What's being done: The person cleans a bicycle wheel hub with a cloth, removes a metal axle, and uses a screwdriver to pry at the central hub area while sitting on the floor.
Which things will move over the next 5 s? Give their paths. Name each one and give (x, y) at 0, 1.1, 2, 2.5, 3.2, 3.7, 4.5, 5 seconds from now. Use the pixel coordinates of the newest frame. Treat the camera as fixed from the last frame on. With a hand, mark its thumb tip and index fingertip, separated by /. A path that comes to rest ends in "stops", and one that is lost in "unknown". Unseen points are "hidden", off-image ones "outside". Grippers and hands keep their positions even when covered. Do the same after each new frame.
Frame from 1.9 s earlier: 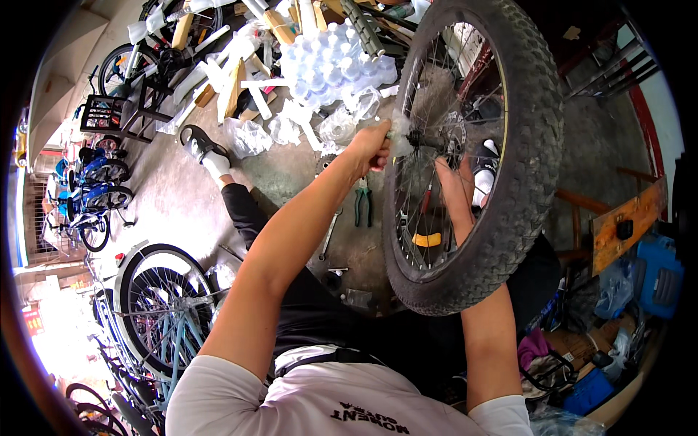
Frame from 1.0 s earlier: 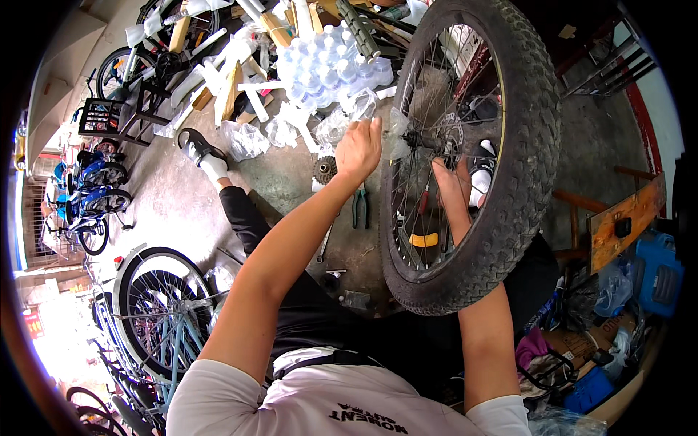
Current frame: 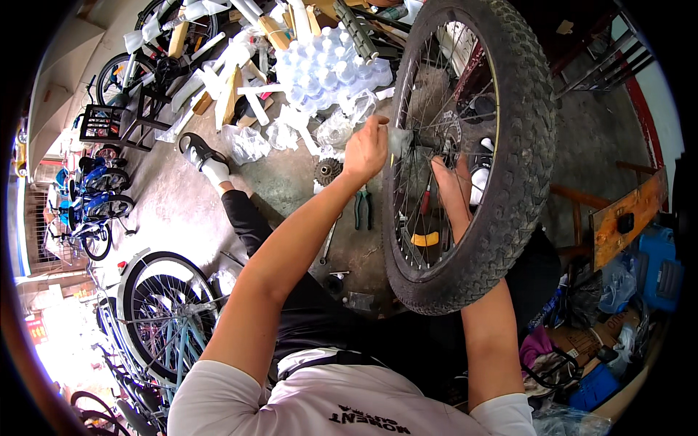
knobby-tire bicycle wheel: (467, 150) (484, 154) (472, 154) (474, 154) (475, 156) (471, 155) (468, 153) (474, 151)
crumpled translucent wiping scrap: (399, 142) (410, 129) (399, 137) (401, 125) (400, 134) (396, 139) (342, 142) (324, 185)
left hand: (384, 128)/(382, 123) (400, 130)/(399, 121) (389, 129)/(390, 117) (390, 126)/(390, 117) (386, 129)/(386, 131) (381, 132)/(383, 131) (341, 144)/(346, 151) (327, 186)/(324, 181)
right hand: (460, 159)/(444, 164) (476, 158)/(457, 168) (470, 158)/(447, 174) (453, 165)/(442, 179) (468, 159)/(445, 169) (450, 163)/(444, 161) (460, 153)/(445, 159) (459, 160)/(447, 168)

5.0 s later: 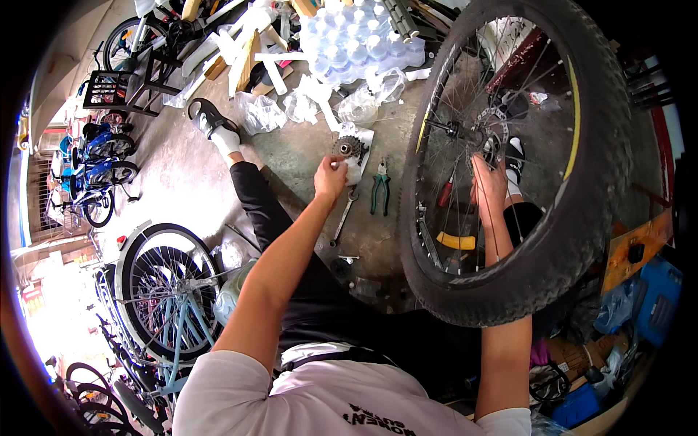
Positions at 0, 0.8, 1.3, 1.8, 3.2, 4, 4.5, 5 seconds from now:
knobby-tire bicycle wheel: (504, 150) (511, 160) (510, 158) (499, 149) (463, 119) (481, 148) stops
crumpled translucent wiping scrap: (340, 165) (367, 95) (373, 93) hidden hidden hidden hidden hidden
adjustable wrench: (489, 153) (487, 219) (482, 217) (475, 148) hidden (461, 199) (466, 202) (467, 201)
dark metal axle: (441, 126) (456, 148) (454, 144) (424, 121) (409, 119) (429, 126) (447, 132) (455, 129)
left hand: (343, 166)/(340, 160) (371, 96)/(365, 93) (369, 101)/(365, 93) (367, 200)/(368, 191) (463, 278)/(406, 170) (318, 172)/(306, 161) (344, 180)/(344, 187) (339, 176)/(339, 180)
right hand: (487, 158)/(473, 163) (491, 174)/(490, 173) (485, 166)/(495, 165) (467, 147)/(466, 153) (455, 162)/(450, 149) (460, 156)/(465, 157) (474, 158)/(475, 169) (482, 156)/(475, 170)

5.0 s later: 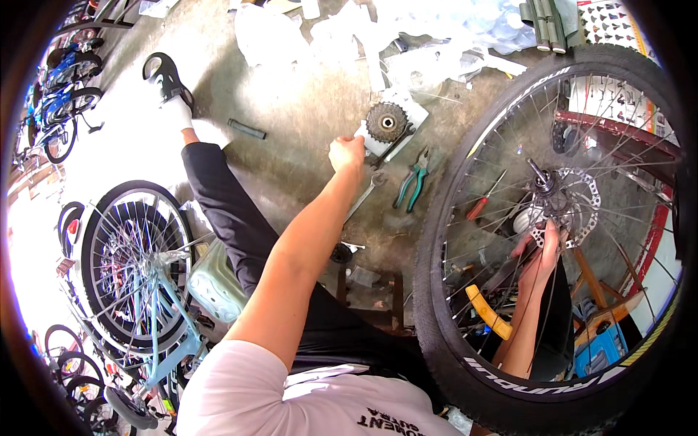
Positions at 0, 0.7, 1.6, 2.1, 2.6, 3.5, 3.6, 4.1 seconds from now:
freewheel sprocket cluster: (386, 121) (380, 110) (382, 110) (382, 110) (382, 110) (382, 103) (382, 88) (388, 66)
white paper sheet: (392, 126) (383, 117) (383, 116) (383, 116) (383, 116) (386, 109) (387, 95) (391, 77)
flat dark cone wrench: (395, 147) (369, 131) (363, 129) (363, 129) (363, 129) (362, 121) (362, 107) (367, 83)
small white scrap: hidden (369, 150) (371, 150) (349, 151) hidden hidden hidden hidden
left hand: (356, 140)/(353, 143) (347, 103)/(342, 104) (372, 162)/(364, 162) (339, 163)/(329, 164) (329, 30)/(317, 23) (380, 131)/(361, 131) (381, 117)/(361, 118) (377, 99)/(360, 95)

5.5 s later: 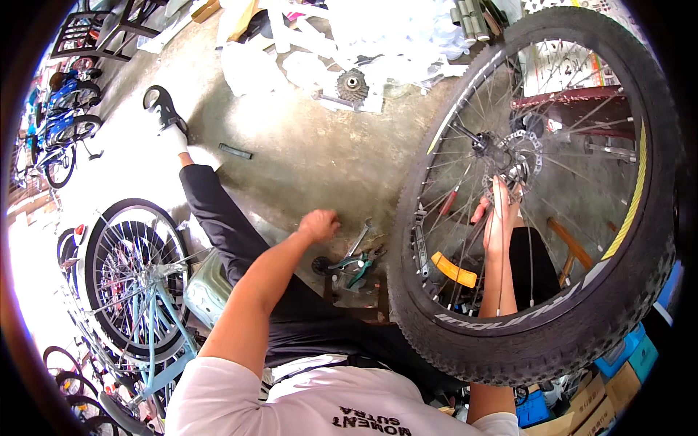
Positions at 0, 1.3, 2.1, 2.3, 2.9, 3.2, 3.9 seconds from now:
knobby-tire bicycle wheel: (526, 180) (512, 177) (521, 172) (517, 164) (519, 181) (520, 184) (523, 174)
adjustable wrench: (489, 207) (479, 228) (489, 210) (483, 198) (492, 210) (493, 210) (495, 199)
dark metal axle: (467, 134) (481, 145) (479, 134) (465, 125) (480, 132) (484, 133) (482, 122)
clear plastic bag: (251, 69) (251, 69) (247, 126) (272, 141) (320, 178) (338, 178) (290, 155)
left hand: (338, 226)/(333, 222) (300, 98)/(285, 78) (176, 111)/(184, 122) (244, 169)/(244, 164) (282, 177)/(272, 170) (321, 175)/(294, 162) (283, 143)/(274, 144)
right hand: (499, 180)/(496, 180) (507, 187)/(498, 195) (507, 175)/(504, 176) (491, 169)/(490, 165) (508, 174)/(501, 182) (512, 176)/(505, 183) (510, 168)/(502, 171)

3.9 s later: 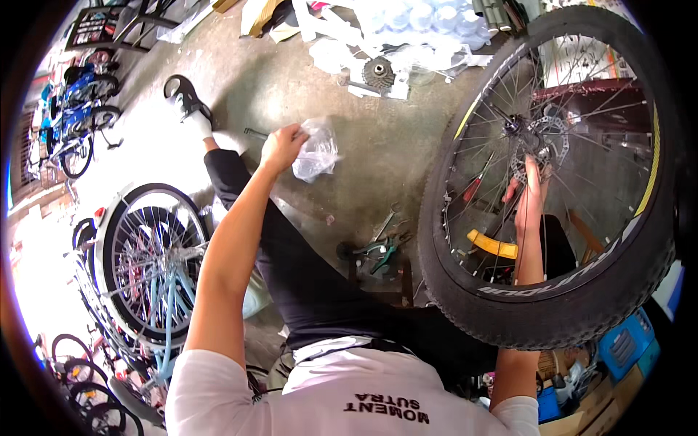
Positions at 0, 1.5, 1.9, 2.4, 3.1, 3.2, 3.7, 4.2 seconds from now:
knobby-tire bicycle wheel: (543, 166) (547, 175) (549, 178) (545, 176) (545, 170) (529, 158) (531, 197) (528, 201)
adjustable wrench: (517, 191) (519, 201) (509, 222) (511, 222) (507, 195) (509, 177) (512, 186) (521, 198)
dark metal axle: (503, 116) (509, 131) (508, 143) (518, 145) (492, 132) (477, 123) (479, 134) (477, 149)
clear plastic bag: (315, 149) (383, 148) (379, 152) (383, 144) (375, 139) stops
left hand: (308, 137)/(299, 139) (397, 170)/(395, 138) (399, 163)/(391, 133) (400, 168)/(395, 136) (395, 180)/(378, 144) (399, 199)/(377, 161) (521, 356)/(536, 297) (495, 380)/(506, 320)
right hand: (530, 159)/(523, 163) (534, 171)/(525, 181) (534, 185)/(523, 191) (540, 186)/(526, 191) (516, 172)/(512, 170) (502, 168)/(505, 165) (493, 192)/(510, 182) (496, 199)/(516, 193)

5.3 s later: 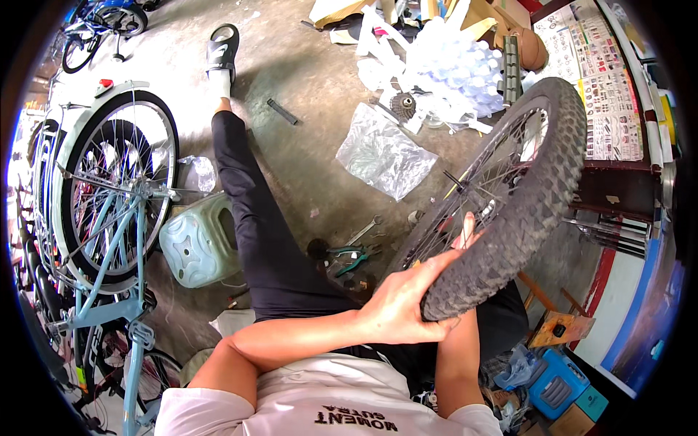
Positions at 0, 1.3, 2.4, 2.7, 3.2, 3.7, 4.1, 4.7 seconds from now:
knobby-tire bicycle wheel: (491, 198) (379, 159) (380, 160) (379, 157) (378, 160) (380, 160) (375, 168) (378, 167)
adjustable wrench: (480, 218) (416, 185) (407, 189) (416, 189) (431, 196) (439, 198) (441, 197) (441, 188)
dark metal axle: (454, 180) (412, 169) (406, 171) (411, 172) (419, 175) (420, 176) (418, 177) (418, 169)
left hand: (447, 321)/(453, 251) (288, 174)/(313, 163) (296, 147)/(293, 149) (298, 146)/(295, 150) (300, 146)/(294, 149) (299, 145)/(288, 146) (295, 149)/(289, 151) (294, 146)/(283, 148)
right hand: (453, 225)/(472, 230) (400, 175)/(434, 188) (395, 187)/(411, 194) (408, 189)/(417, 195) (423, 198)/(434, 201) (433, 203)/(440, 206) (432, 204)/(439, 206) (433, 195)/(440, 197)

